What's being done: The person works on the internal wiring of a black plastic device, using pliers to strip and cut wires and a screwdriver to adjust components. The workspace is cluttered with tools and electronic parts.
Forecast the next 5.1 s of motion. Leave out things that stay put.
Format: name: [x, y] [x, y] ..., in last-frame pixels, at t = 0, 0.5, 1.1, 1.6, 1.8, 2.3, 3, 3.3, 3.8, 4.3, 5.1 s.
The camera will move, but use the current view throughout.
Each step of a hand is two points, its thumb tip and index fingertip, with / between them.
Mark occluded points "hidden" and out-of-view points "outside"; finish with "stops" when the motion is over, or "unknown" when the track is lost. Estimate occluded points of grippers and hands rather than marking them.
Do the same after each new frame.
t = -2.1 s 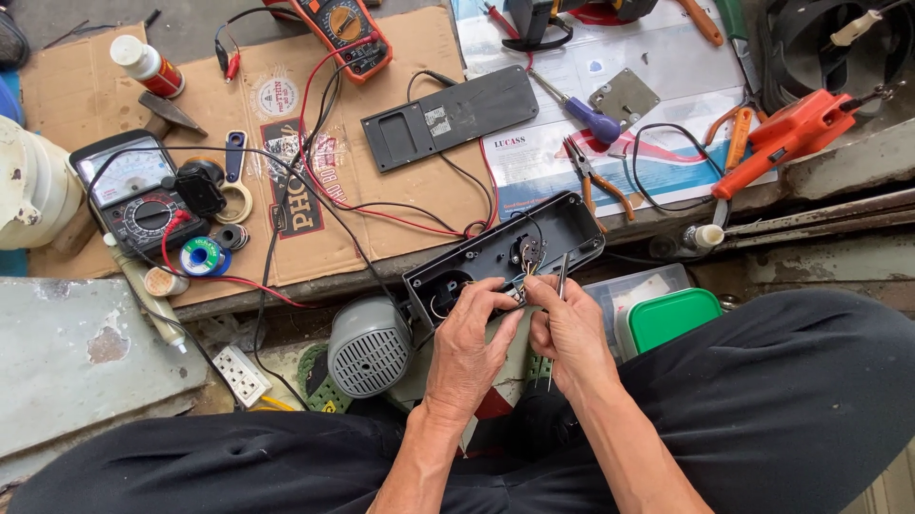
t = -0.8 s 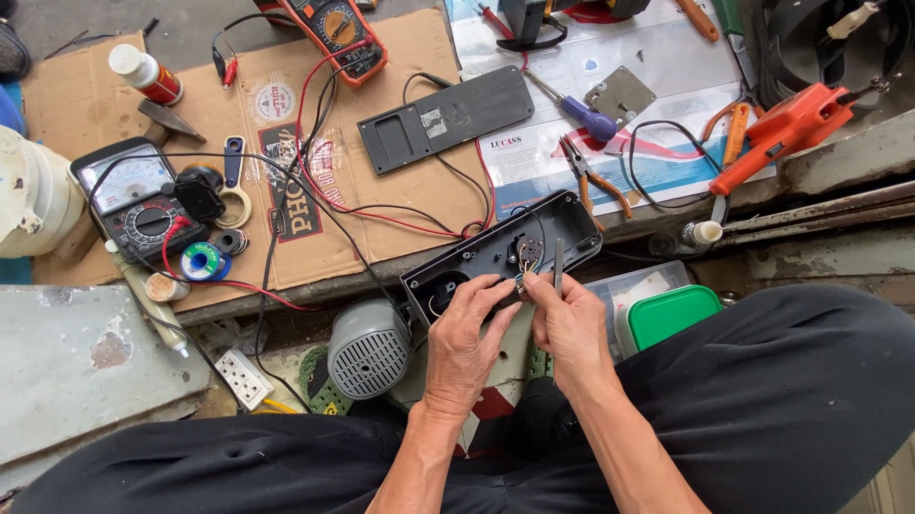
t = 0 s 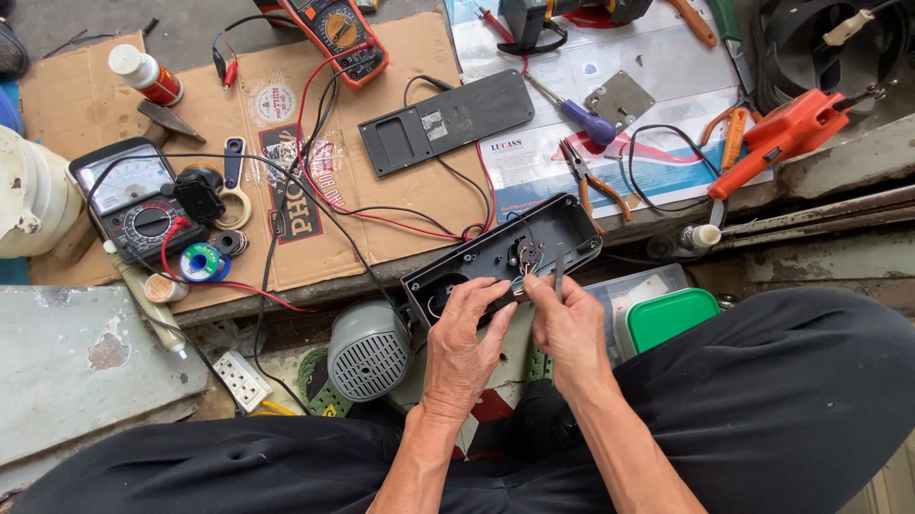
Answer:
metal tweezers: [558, 293] [597, 272] [580, 270] [578, 270] [553, 281] [598, 263] [575, 269] [613, 264] [585, 268] [541, 279] [543, 283]
small wired switch block: [515, 287] [515, 288] [514, 288] [512, 288] [511, 289] [512, 289] [511, 287] [511, 287] [494, 293] stops
thin black wire with coiled end: hidden hidden hidden hidden hidden hidden hidden [587, 241] [505, 195] stops
left hand: [512, 304]/[508, 281] [515, 304]/[510, 285] [511, 303]/[506, 283] [511, 302]/[504, 281] [511, 302]/[503, 282] [513, 303]/[505, 283] [511, 303]/[503, 283] [510, 304]/[503, 283] [504, 304]/[497, 274] stops
right hand: [527, 278]/[526, 290] [566, 257]/[563, 265] [551, 263]/[542, 272] [549, 258]/[541, 268] [524, 272]/[518, 283] [570, 248]/[558, 257] [552, 256]/[545, 264] [614, 214]/[603, 223] [557, 265]/[549, 290] [513, 280]/[518, 300] [512, 281]/[524, 307]

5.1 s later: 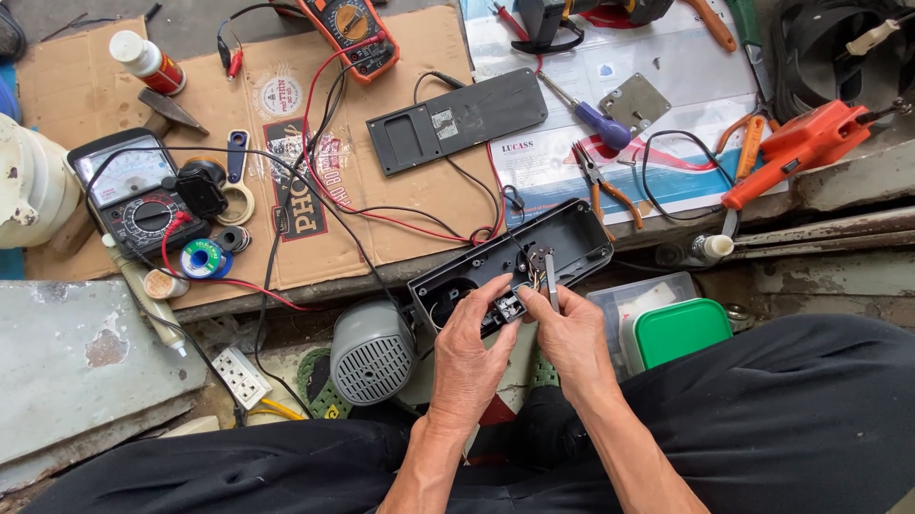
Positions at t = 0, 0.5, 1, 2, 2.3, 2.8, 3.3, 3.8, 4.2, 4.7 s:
metal tweezers: [553, 293] [571, 289] [554, 292] [564, 294] [572, 291] [567, 295] [575, 292] [641, 263] [621, 230] [543, 249]
small wired switch block: [508, 306] [510, 307] [508, 306] [512, 306] [510, 307] [509, 308] [505, 306] [488, 288] [493, 257] [507, 257]
thin black wire with coiled end: [513, 201] [513, 201] [513, 201] [513, 201] [513, 201] [513, 201] [513, 201] [587, 214] [574, 209] [507, 154]
left hand: [512, 323]/[510, 278] [516, 324]/[511, 282] [514, 324]/[509, 282] [519, 321]/[514, 284] [520, 322]/[515, 285] [520, 322]/[514, 281] [518, 321]/[508, 277] [512, 283]/[501, 263] [510, 256]/[494, 243] [507, 254]/[502, 245]
right hand: [521, 290]/[534, 317] [540, 277]/[545, 306] [525, 288]/[529, 314] [534, 282]/[532, 306] [543, 273]/[538, 299] [536, 282]/[532, 303] [546, 276]/[541, 301] [639, 209]/[626, 217] [573, 217]/[575, 204] [516, 269]/[516, 252]

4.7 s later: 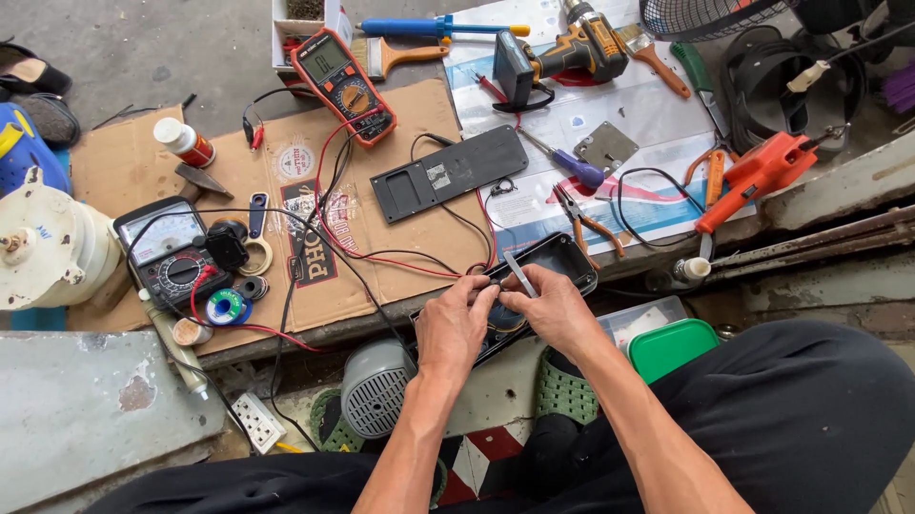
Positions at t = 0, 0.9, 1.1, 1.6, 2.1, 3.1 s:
metal tweezers: [526, 283] [509, 289] [510, 290] [501, 289] [496, 284] [531, 165]
small wired switch block: [493, 291] [466, 304] [467, 304] [472, 298] [475, 292] hidden
left hand: [492, 288]/[489, 281] [455, 314]/[451, 299] [463, 320]/[458, 297] [467, 305]/[462, 287] [471, 298]/[464, 284] [471, 296]/[466, 287]
right hand: [502, 302]/[501, 287] [489, 303]/[488, 296] [488, 300]/[488, 295] [490, 293]/[503, 308] [492, 285]/[502, 297] [665, 146]/[651, 143]

